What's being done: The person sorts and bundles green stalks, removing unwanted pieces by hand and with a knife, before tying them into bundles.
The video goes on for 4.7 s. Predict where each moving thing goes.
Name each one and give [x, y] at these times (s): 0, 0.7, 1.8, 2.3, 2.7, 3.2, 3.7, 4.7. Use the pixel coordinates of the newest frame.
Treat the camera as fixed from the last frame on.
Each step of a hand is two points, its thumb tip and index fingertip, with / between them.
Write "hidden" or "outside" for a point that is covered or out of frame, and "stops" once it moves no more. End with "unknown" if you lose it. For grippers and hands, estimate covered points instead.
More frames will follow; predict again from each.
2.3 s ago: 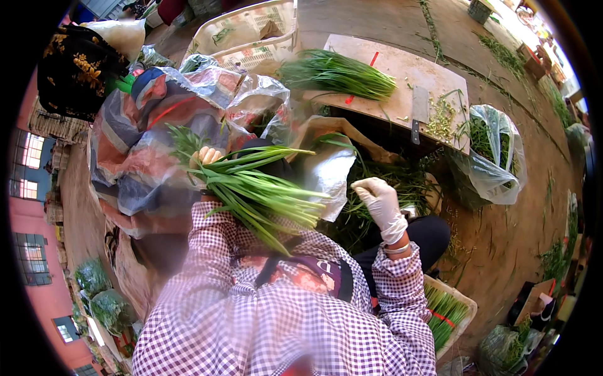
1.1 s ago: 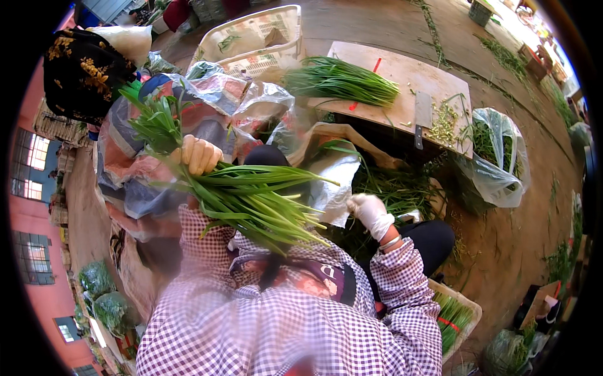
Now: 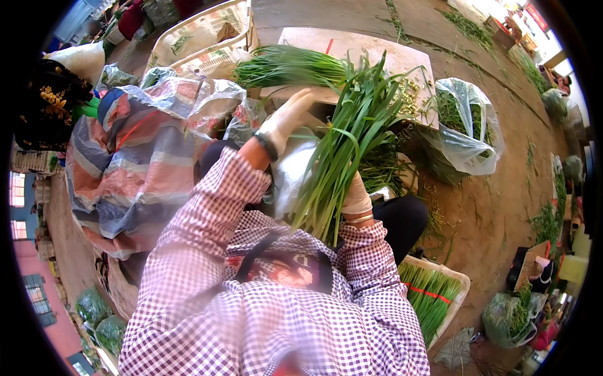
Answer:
bunch of long green stalks: [347, 146] [361, 122] [353, 56] [346, 55] [369, 70] [390, 92] [399, 108] [392, 128]
left hand: [313, 96]/[321, 96] [348, 182]/[349, 162] [379, 85]/[382, 77] [374, 82]/[380, 81] [350, 101]/[352, 98] [364, 110]/[364, 103] [352, 128]/[350, 122] [355, 147]/[352, 133]
right hand: [351, 160]/[326, 150] [360, 150]/[349, 149] [367, 108]/[387, 81] [383, 110]/[387, 103] [398, 133]/[396, 128] [415, 164]/[414, 161] [420, 179]/[417, 176] [414, 200]/[415, 195]

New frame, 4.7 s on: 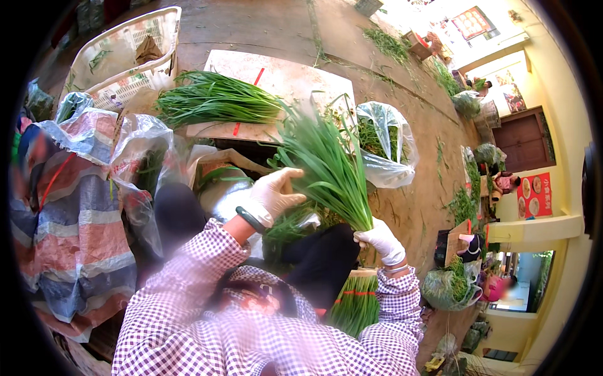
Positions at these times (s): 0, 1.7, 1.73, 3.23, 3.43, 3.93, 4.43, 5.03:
bunch of long green stalks: [330, 171] [318, 214] [318, 216] [310, 231] [310, 238] [311, 245] stops
left hand: [302, 198]/[298, 183] [275, 225]/[273, 221] [273, 231]/[271, 226] [276, 199]/[275, 198] [252, 185]/[250, 187] [261, 202]/[262, 197] [271, 214]/[270, 205] [268, 199]/[271, 182]
right hand: [356, 234]/[355, 229] [393, 246]/[392, 233] [393, 247]/[394, 234] [388, 250]/[387, 237] [392, 252]/[391, 240] [396, 256]/[394, 246] stops

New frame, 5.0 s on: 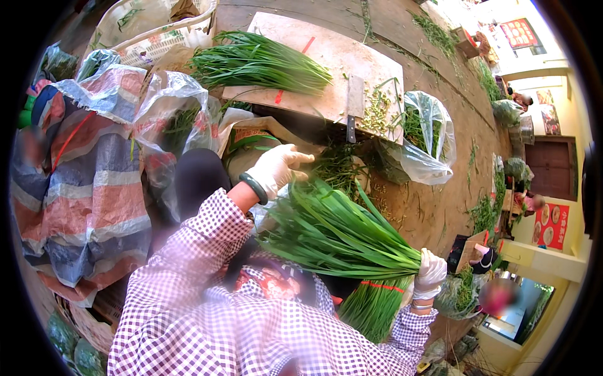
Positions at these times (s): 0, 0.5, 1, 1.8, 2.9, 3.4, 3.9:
bunch of long green stalks: [341, 233] [340, 234] [365, 211] [323, 149] [274, 61] [278, 61] [266, 64]
left hand: [305, 178]/[312, 160] [307, 177]/[308, 169] [295, 157]/[292, 155] [381, 189]/[407, 130] [295, 71]/[306, 58] [287, 88]/[306, 54] [284, 94]/[300, 56]
right hand: [423, 259]/[425, 250] [423, 258]/[425, 249] [438, 250]/[440, 239] [416, 174]/[418, 171] [352, 75]/[351, 72] [361, 74]/[354, 70] [302, 82]/[308, 60]

